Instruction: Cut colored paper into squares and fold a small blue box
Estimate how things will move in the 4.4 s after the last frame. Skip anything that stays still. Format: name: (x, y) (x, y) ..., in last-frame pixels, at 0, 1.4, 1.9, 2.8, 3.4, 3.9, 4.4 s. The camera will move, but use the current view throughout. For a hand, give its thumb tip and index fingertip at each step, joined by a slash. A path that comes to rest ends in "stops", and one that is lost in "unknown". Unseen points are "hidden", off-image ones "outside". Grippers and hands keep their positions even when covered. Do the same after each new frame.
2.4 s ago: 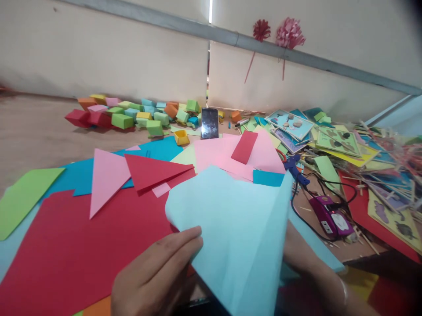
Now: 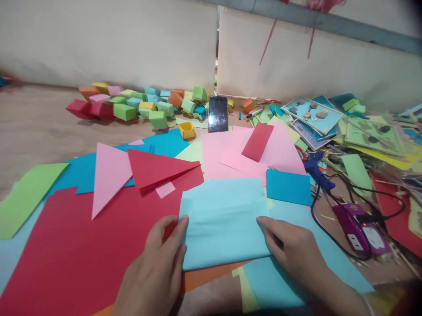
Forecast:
light blue paper sheet: (224, 224) (221, 220) (222, 218) (225, 219) (223, 224) (230, 221) (231, 212)
left hand: (176, 240)/(185, 220) (187, 248)/(225, 229) (189, 248)/(220, 232) (216, 253)/(231, 234) (177, 308)/(193, 266) (200, 276)/(207, 252) (199, 266)/(210, 246)
right hand: (269, 228)/(256, 221) (275, 236)/(258, 219) (223, 290)/(228, 250) (259, 261)/(251, 252) (268, 262)/(252, 246) (273, 266)/(257, 254) (202, 294)/(194, 233)

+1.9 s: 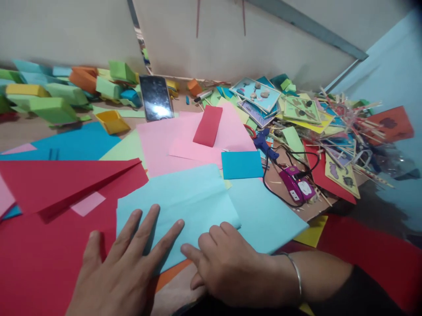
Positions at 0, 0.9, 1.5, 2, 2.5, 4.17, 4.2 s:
light blue paper sheet: (178, 213) (180, 213) (177, 219) (183, 213) (185, 204) (175, 214) (174, 214)
left hand: (141, 258)/(180, 227) (174, 251)/(190, 225) outside/(146, 276) (153, 282)/(160, 254) (152, 273)/(166, 246) (137, 272)/(145, 257) (133, 271)/(142, 258)
right hand: (184, 282)/(188, 242) (220, 240)/(212, 235) (224, 238)/(211, 229) (229, 240)/(217, 235) (156, 300)/(140, 240) (209, 229)/(204, 242) (210, 228)/(205, 243)

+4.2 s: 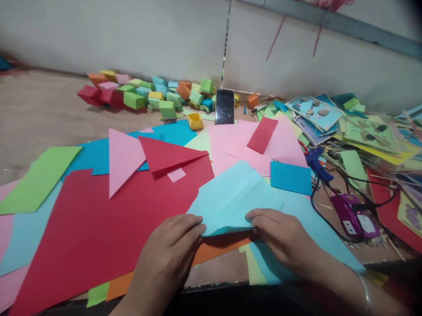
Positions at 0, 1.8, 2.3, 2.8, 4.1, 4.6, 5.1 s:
right hand: (261, 224)/(253, 236) (250, 210)/(256, 229) (250, 210)/(255, 228) (248, 211)/(253, 227) (249, 212)/(252, 224) (275, 209)/(280, 218) (261, 225)/(272, 239)

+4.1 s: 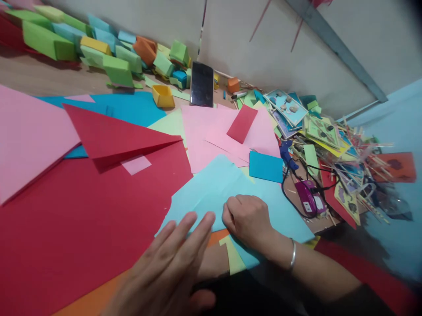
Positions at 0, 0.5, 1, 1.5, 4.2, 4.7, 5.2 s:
light blue paper sheet: (208, 197) (211, 196) (211, 197) (214, 195) (221, 217) (217, 210) (215, 249)
left hand: (207, 277)/(214, 230) (222, 288)/(218, 222) (195, 263)/(221, 226) (214, 282)/(222, 225) (160, 248)/(164, 238) (190, 252)/(198, 234) (171, 261)/(205, 238)
right hand: (229, 203)/(232, 215) (254, 198)/(257, 206) (241, 214)/(250, 226) (236, 249)/(232, 208) (258, 191)/(257, 179) (251, 230)/(237, 219) (249, 228)/(242, 225)

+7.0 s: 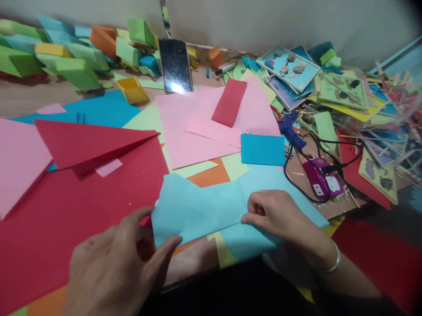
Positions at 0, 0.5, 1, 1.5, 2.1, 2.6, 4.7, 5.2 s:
light blue paper sheet: (196, 209) (193, 210) (199, 208) (200, 207) (203, 207) (200, 203) (166, 129) (166, 150)
left hand: (169, 232)/(153, 220) (240, 274)/(248, 229) (236, 258)/(225, 201) (218, 221)/(222, 195) (221, 224)/(222, 195) (226, 223)/(221, 193) (132, 152)/(177, 137) (126, 173)/(179, 166)
right hand: (242, 216)/(255, 217) (241, 213)/(255, 216) (241, 214)/(254, 216) (248, 229)/(238, 220) (263, 229)/(252, 219) (241, 213)/(240, 197) (209, 136)/(204, 138) (198, 169)/(198, 167)

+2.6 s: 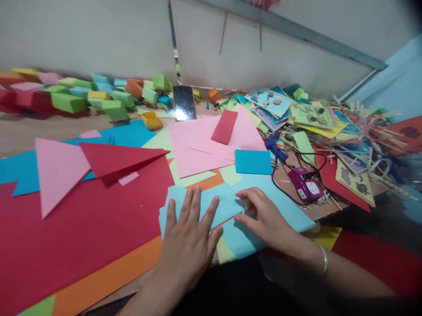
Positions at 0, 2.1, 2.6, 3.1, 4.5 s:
light blue paper sheet: (201, 206) (178, 146) (174, 163) (173, 163) (181, 164)
left hand: (223, 223)/(219, 198) (152, 163)/(186, 151) (141, 182)/(184, 176) (147, 178)/(155, 189) (183, 170)/(191, 162)
right hand: (236, 215)/(235, 200) (209, 151)/(205, 153) (199, 178)/(199, 177) (198, 179)/(199, 180) (241, 199)/(237, 193)

